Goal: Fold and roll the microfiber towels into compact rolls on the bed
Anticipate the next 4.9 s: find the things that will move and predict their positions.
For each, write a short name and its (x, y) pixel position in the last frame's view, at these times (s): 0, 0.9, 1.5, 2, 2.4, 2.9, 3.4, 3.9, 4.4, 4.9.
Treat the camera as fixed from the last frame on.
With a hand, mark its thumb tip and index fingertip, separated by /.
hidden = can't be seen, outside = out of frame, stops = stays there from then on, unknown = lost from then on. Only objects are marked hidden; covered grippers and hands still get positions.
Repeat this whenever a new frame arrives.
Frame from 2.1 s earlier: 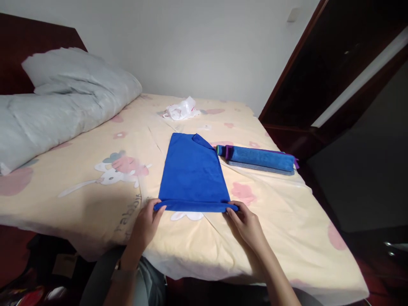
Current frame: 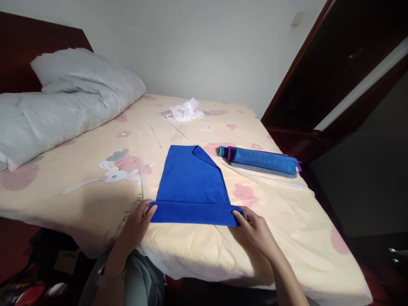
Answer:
blue microfiber towel: (193, 187) (193, 188) (193, 193) (193, 191) (193, 183) (191, 190) (190, 190) (191, 195) (191, 195) (191, 187)
left hand: (155, 207)/(155, 205) (158, 210)/(149, 220) (157, 219)/(150, 219) (152, 224)/(162, 217) (162, 205)/(158, 196) (154, 208)/(151, 212) (158, 204)/(152, 211) (156, 210)/(154, 212) (148, 219)/(157, 211) (158, 202)/(155, 192)
right hand: (234, 211)/(230, 211) (231, 210)/(229, 217) (237, 212)/(237, 206) (235, 216)/(230, 210) (231, 203)/(229, 200) (232, 207)/(228, 206) (229, 205)/(224, 205) (230, 208)/(228, 202) (235, 216)/(229, 208) (232, 199)/(225, 199)

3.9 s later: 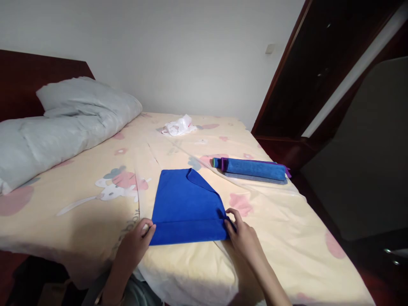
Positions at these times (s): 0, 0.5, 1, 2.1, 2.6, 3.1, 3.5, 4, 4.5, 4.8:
blue microfiber towel: (188, 208) (188, 208) (188, 200) (186, 211) (184, 210) (185, 209) (188, 204) (189, 195) (189, 196) (191, 209)
left hand: (154, 226)/(152, 228) (146, 236)/(155, 227) (156, 217)/(153, 207) (150, 225)/(150, 218) (174, 241)/(178, 220) (151, 239)/(169, 221) (152, 219)/(153, 204) (159, 201)/(154, 205) (157, 201)/(153, 204) (157, 216)/(157, 212)
right hand: (227, 219)/(225, 213) (231, 226)/(226, 219) (228, 209)/(222, 210) (232, 220)/(234, 220) (193, 195)/(195, 186) (213, 242)/(203, 223) (226, 224)/(220, 211) (220, 201)/(221, 195) (220, 199)/(223, 196) (224, 222)/(224, 215)

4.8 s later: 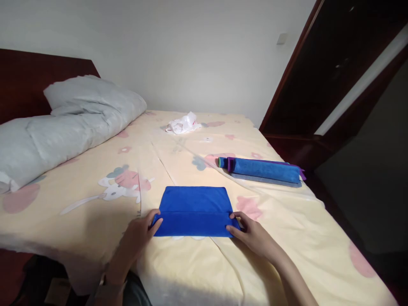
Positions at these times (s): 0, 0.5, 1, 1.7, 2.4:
blue microfiber towel: (195, 212) (196, 209) (197, 203) (197, 210) (196, 195)
left hand: (159, 219)/(159, 215) (155, 225)/(161, 211) (164, 204)/(159, 194) (157, 218)/(165, 205) (172, 196)/(164, 201)
right hand: (231, 229)/(231, 221) (235, 218)/(230, 213) (231, 207)/(232, 200) (232, 215)/(228, 204) (227, 197)/(230, 200)

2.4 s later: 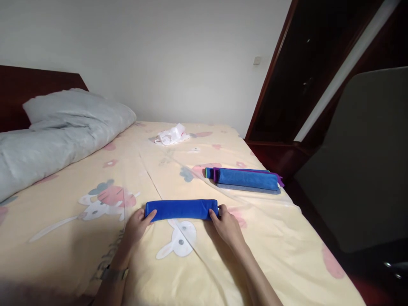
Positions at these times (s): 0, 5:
left hand: (156, 212)/(149, 219) outside/(250, 283)

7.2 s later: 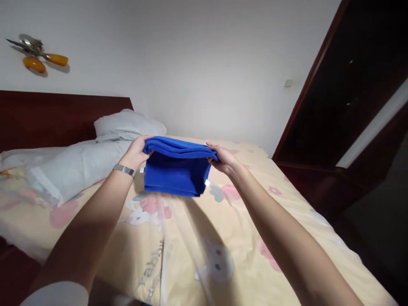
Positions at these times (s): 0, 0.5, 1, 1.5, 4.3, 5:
stack of folded blue towels: (178, 166) (170, 205) stops
blue microfiber towel: hidden hidden hidden (181, 198) (280, 255) (260, 206)
left hand: (153, 136)/(152, 136) (141, 215)/(140, 218) (194, 216)/(189, 212) (197, 214)/(198, 213) (273, 69)/(264, 69) (230, 215)/(227, 212)
right hand: (205, 146)/(207, 143) (189, 229)/(191, 228) (230, 256)/(224, 257) (239, 254)/(232, 252) unknown

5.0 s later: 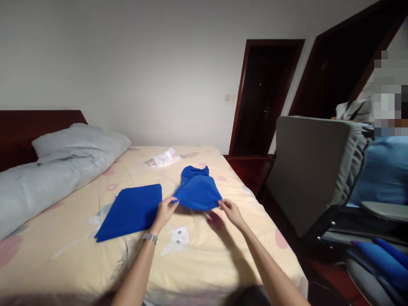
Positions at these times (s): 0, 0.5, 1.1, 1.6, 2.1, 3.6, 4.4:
blue microfiber towel: (197, 190) (199, 222) (201, 215) (202, 215) (201, 216) (200, 215) (200, 211)
left hand: (179, 201)/(179, 201) (175, 261)/(175, 265) (177, 245)/(171, 254) (176, 245)/(174, 249) (176, 246)/(175, 249) (171, 257)/(180, 249) (173, 243)/(173, 241)
right hand: (219, 200)/(221, 207) (232, 255)/(240, 268) (231, 243)/(236, 252) (234, 242)/(236, 249) (232, 250)/(236, 251) (229, 244)/(229, 247) (233, 246)/(232, 244)

